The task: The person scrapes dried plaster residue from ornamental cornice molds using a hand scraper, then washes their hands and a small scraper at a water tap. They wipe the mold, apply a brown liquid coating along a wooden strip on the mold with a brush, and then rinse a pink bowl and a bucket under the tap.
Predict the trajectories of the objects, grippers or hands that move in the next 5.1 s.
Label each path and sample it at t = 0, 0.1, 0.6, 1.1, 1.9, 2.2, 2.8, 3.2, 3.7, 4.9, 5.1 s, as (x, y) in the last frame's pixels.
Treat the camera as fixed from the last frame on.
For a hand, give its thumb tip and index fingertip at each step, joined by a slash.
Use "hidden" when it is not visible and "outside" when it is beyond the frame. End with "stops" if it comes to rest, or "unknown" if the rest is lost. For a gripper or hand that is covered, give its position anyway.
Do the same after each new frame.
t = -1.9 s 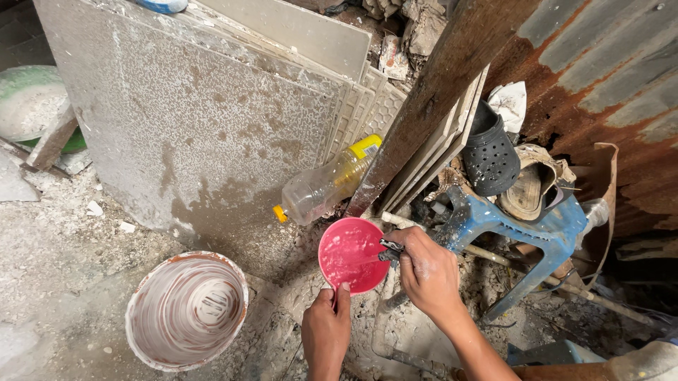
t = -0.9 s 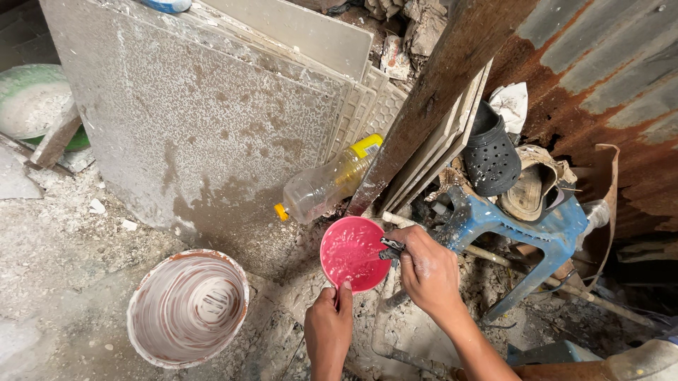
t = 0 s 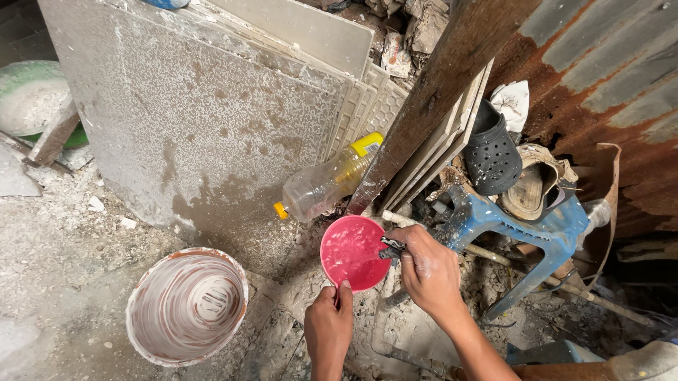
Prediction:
pink plastic water dipper: (355, 253) (355, 253) (356, 257) (356, 258) (357, 260) (357, 260) (359, 261) (359, 262) (359, 263) (330, 267) (297, 273)
left hand: (345, 284)/(343, 306) (344, 284)/(343, 307) (343, 288)/(342, 311) (342, 290)/(340, 309) (341, 291)/(342, 310) (341, 292)/(343, 312) (342, 290)/(340, 310) (340, 292)/(341, 313) (341, 293)/(342, 312) (314, 298)/(312, 318) (285, 309)/(285, 328)
right hand: (410, 251)/(392, 237) (410, 251)/(392, 237) (410, 252)/(391, 238) (410, 251)/(392, 237) (411, 250)/(393, 236) (413, 250)/(393, 235) (415, 249)/(395, 237) (415, 249)/(395, 237) (417, 250)/(398, 237) (434, 302)/(429, 311) (356, 340)/(360, 346)

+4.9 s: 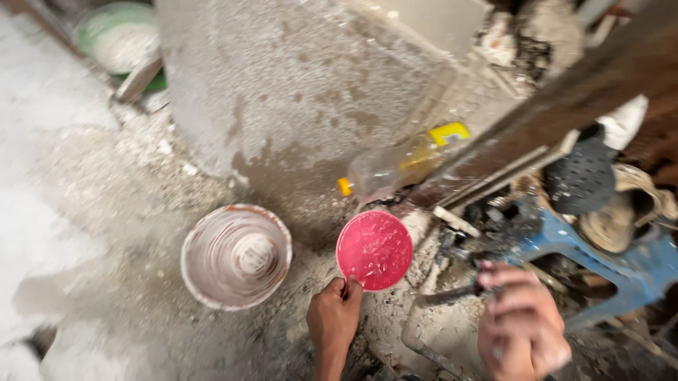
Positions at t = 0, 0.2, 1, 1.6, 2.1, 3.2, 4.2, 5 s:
pink plastic water dipper: (374, 251) (340, 249) (195, 311) (154, 321) (147, 294) (405, 262) (412, 251) (403, 250)
left hand: (353, 278)/(347, 296) (323, 281)/(319, 300) (206, 347)/(201, 361) (185, 348)/(181, 363) (195, 324)/(190, 333) (388, 297)/(375, 296) (394, 287)/(386, 293) (387, 284)/(379, 289)
right hand: (498, 315)/(488, 323) (401, 332)/(402, 338) (288, 282)/(284, 280) (287, 292)/(291, 281) (310, 283)/(307, 276) (459, 251)/(472, 236) (459, 242)/(471, 236) (486, 246)/(471, 233)

